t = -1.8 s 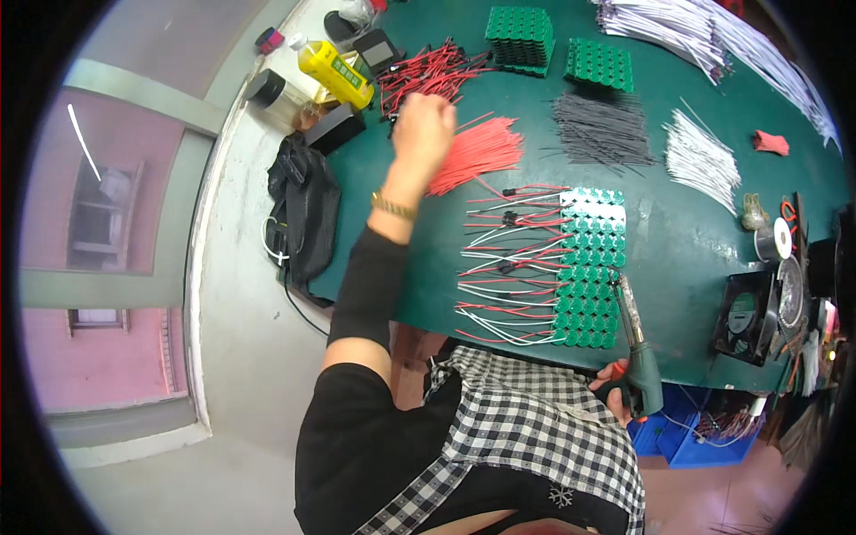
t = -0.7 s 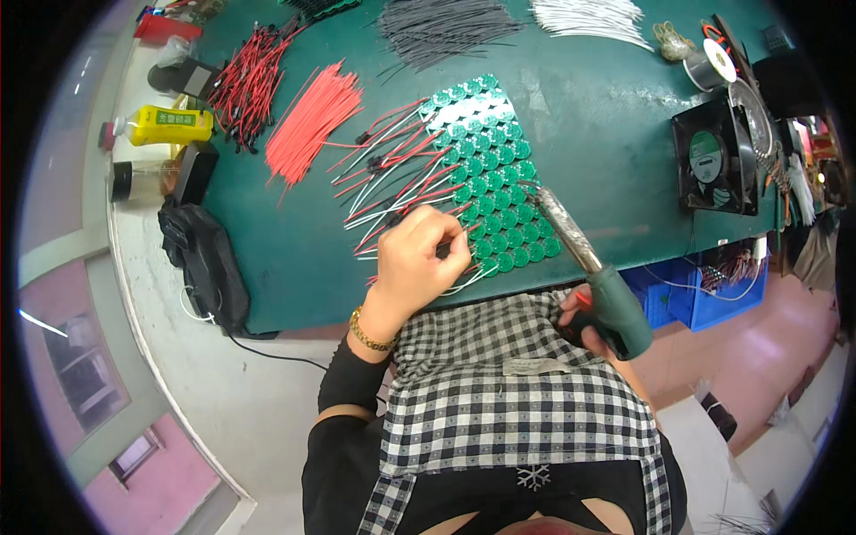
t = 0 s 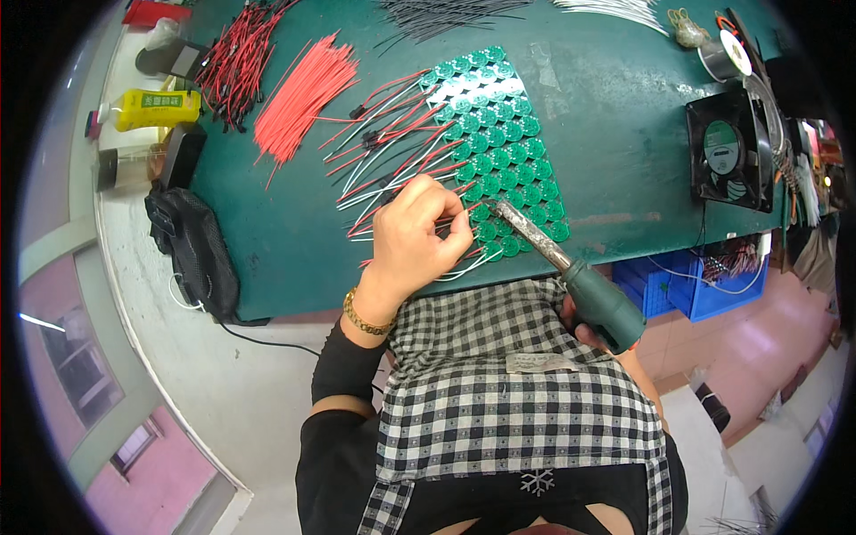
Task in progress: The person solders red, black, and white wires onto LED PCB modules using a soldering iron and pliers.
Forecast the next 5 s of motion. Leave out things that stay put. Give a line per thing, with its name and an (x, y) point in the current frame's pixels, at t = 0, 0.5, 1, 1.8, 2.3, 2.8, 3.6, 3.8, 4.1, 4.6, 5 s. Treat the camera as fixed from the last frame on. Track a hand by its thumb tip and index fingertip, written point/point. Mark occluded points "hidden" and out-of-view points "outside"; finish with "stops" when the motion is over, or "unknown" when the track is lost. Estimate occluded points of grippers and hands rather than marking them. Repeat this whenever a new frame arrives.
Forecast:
green soldering gun: (578, 276) (593, 280) (592, 280) (607, 280) (603, 279) (596, 282) (614, 271) (612, 265) (618, 263) (608, 259) (599, 267)
red and black connector wire: (464, 211) (463, 210) (463, 210) (464, 218) (463, 215) (463, 216) (466, 211) (458, 213) (405, 233) stops
left hand: (457, 215)/(452, 214) (456, 212)/(454, 212) (458, 212)/(456, 213) (465, 213)/(461, 214) (465, 214)/(459, 214) (469, 209)/(460, 212) (472, 208)/(461, 209) (469, 209)/(457, 210) (382, 125)/(369, 129) (241, 56)/(239, 55) (354, 162)/(355, 155)
right hand: (566, 330)/(561, 307) (564, 325)/(571, 298) (568, 328)/(569, 306) (571, 334)/(575, 303) (571, 301)/(571, 306) (572, 336)/(570, 312) (589, 330)/(589, 281) (588, 324)/(589, 272) (594, 321)/(597, 274) (581, 316)/(587, 272) (578, 312)/(576, 295)

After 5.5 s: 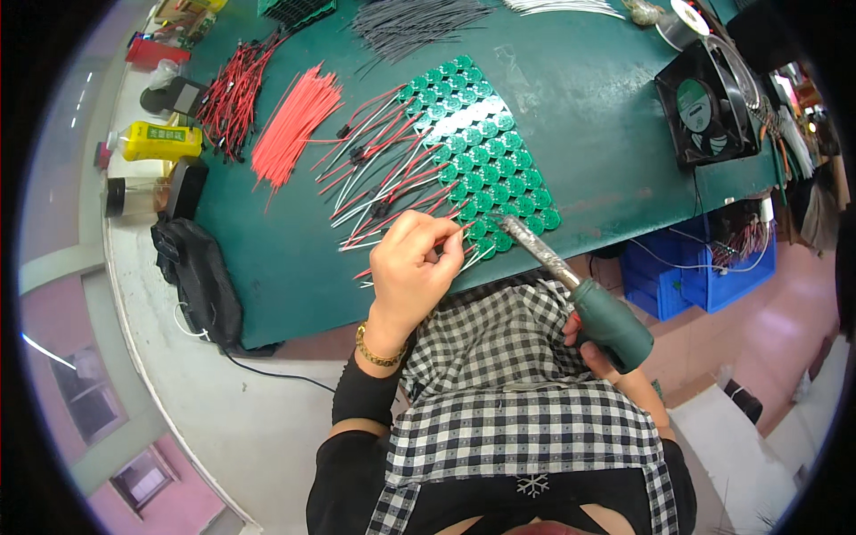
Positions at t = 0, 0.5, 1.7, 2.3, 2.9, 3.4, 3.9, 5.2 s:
green soldering gun: (590, 297) (579, 297) (602, 297) (587, 296) (600, 285) (607, 274) (599, 269) (595, 275)
red and black connector wire: (455, 233) (459, 233) (462, 238) (463, 237) (464, 233) (417, 263) stops
red and black connector wire: hidden hidden hidden hidden hidden hidden (234, 106) (289, 215)
left hand: (452, 234)/(455, 230) (456, 232)/(457, 230) (467, 236)/(467, 233) (465, 234)/(463, 233) (465, 232)/(463, 232) (275, 102)/(269, 117) (235, 107)/(228, 114) (283, 230)/(282, 227)
right hand: (578, 345)/(572, 317) (570, 349)/(567, 326) (583, 343)/(580, 312) (574, 344)/(569, 319) (584, 338)/(577, 306) (594, 330)/(588, 291) (589, 324)/(582, 287) (581, 330)/(576, 295)

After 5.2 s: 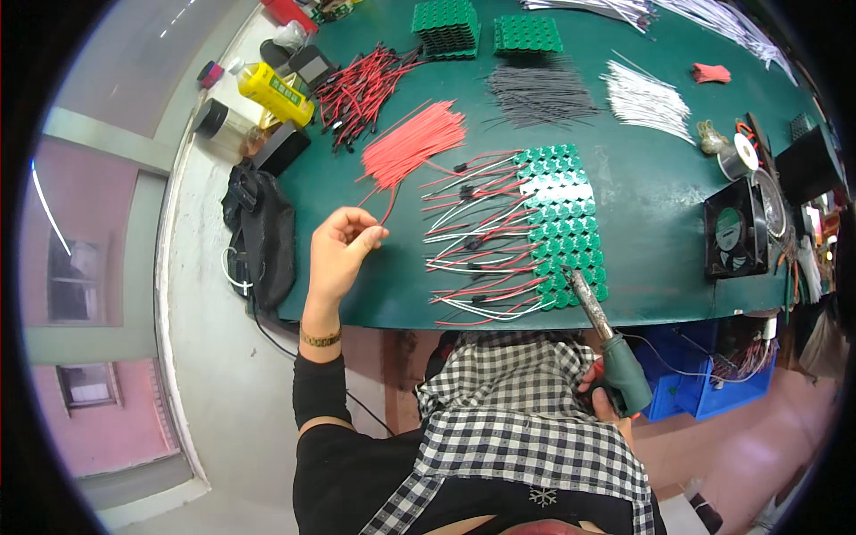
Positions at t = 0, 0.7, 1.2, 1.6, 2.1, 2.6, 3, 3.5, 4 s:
green soldering gun: (615, 350) (604, 357) (607, 371) (603, 383) (601, 383) (626, 375) (626, 370) (614, 379) (606, 374)
red and black connector wire: (387, 217) (421, 225) (535, 302) (531, 297) stops
left hand: (376, 227)/(375, 224) (421, 230)/(418, 226) (539, 305)/(538, 302) (535, 295)/(534, 292) (537, 293)/(534, 291) (535, 293)/(533, 291) (535, 307)/(533, 299) (528, 296)/(527, 295) (529, 293)/(529, 292)
right hand: (592, 393)/(595, 364) (582, 391)/(582, 378) (584, 401)/(586, 383) (574, 411)/(583, 387) (572, 418)/(583, 386) (596, 406)/(598, 383) (598, 404)/(600, 379) (588, 411)/(592, 387) (581, 410)/(589, 382)

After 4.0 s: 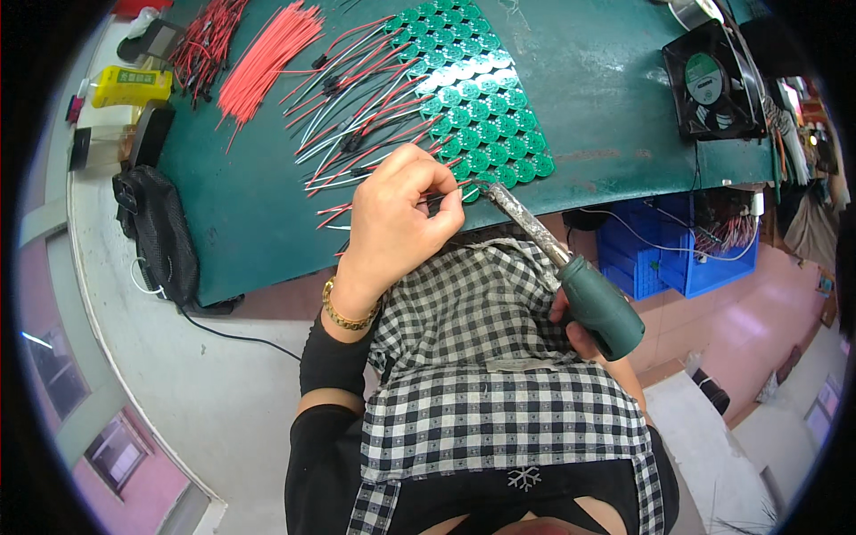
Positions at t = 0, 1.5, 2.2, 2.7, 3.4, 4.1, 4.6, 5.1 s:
green soldering gun: (578, 276) (619, 209) (630, 85) (616, 84) (556, 94) (537, 115) (570, 84) (558, 104)
red and black connector wire: (441, 195) (379, 229) stops
small bunch of red wires: hidden hidden (294, 47) (288, 10) (371, 50) (375, 51) (374, 52) (331, 22)
left hand: (448, 193)/(445, 191) (303, 104)/(292, 94) (293, 61)/(288, 62) (288, 15)/(288, 11) (392, 51)/(388, 47) (390, 51)/(386, 46) (390, 52)/(386, 48) (342, 23)/(347, 18)
right hand: (557, 326)/(559, 289) (600, 277)/(586, 225) (626, 142)/(604, 115) (613, 138)/(593, 117) (547, 154)/(534, 132) (539, 185)/(525, 162) (557, 145)/(549, 114) (556, 160)/(544, 138)

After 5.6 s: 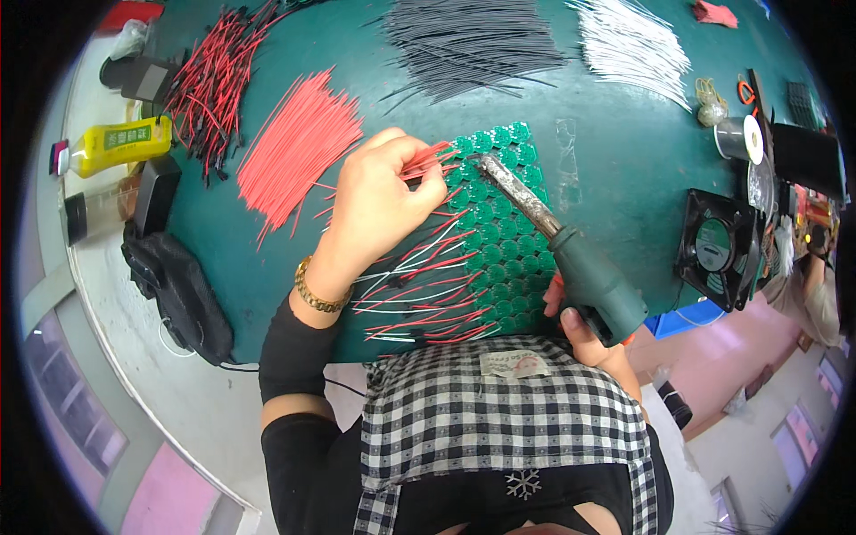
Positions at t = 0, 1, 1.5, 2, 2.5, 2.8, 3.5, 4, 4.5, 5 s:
green soldering gun: (568, 246) (590, 252) (580, 263) (567, 260) (567, 259) (600, 264) (600, 261) (571, 275) (562, 277) (592, 281)
small bunch of red wires: (417, 163) (419, 164) (430, 177) (434, 182) (438, 180) (439, 180) (411, 171) (432, 207) (435, 208) (427, 196)
left hand: (435, 171)/(427, 165) (433, 169)/(426, 164) (449, 185)/(436, 177) (449, 190)/(439, 181) (450, 189)/(440, 180) (449, 188)/(439, 176) (437, 178)/(434, 164) (449, 211)/(443, 204) (449, 211)/(441, 206) unknown
right hand: (552, 310)/(549, 302) (567, 309)/(561, 280) (563, 324)/(558, 297) (557, 319)/(553, 312) (554, 320)/(550, 311) (575, 327)/(575, 287) (582, 324)/(579, 284) (557, 333)/(556, 308) (551, 332)/(550, 325) (569, 339)/(568, 302)

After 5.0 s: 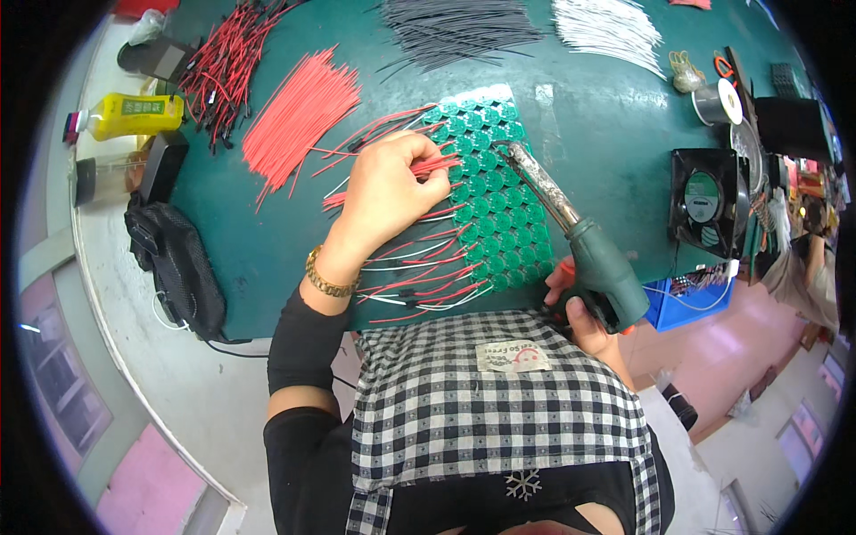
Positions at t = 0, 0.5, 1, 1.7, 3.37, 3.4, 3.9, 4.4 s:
green soldering gun: (584, 238) (578, 246) (560, 258) (547, 255) (554, 284) (553, 284) (549, 284) (557, 286)
small bunch of red wires: (417, 155) (408, 140) (430, 180) (435, 180) (439, 204) stops
right hand: (565, 300)/(562, 262) (559, 306)/(558, 270) (540, 314)/(540, 290) (534, 315)/(537, 292) (534, 326)/(539, 300) (533, 326)/(537, 300) (529, 327)/(536, 301) (529, 333)/(537, 301)

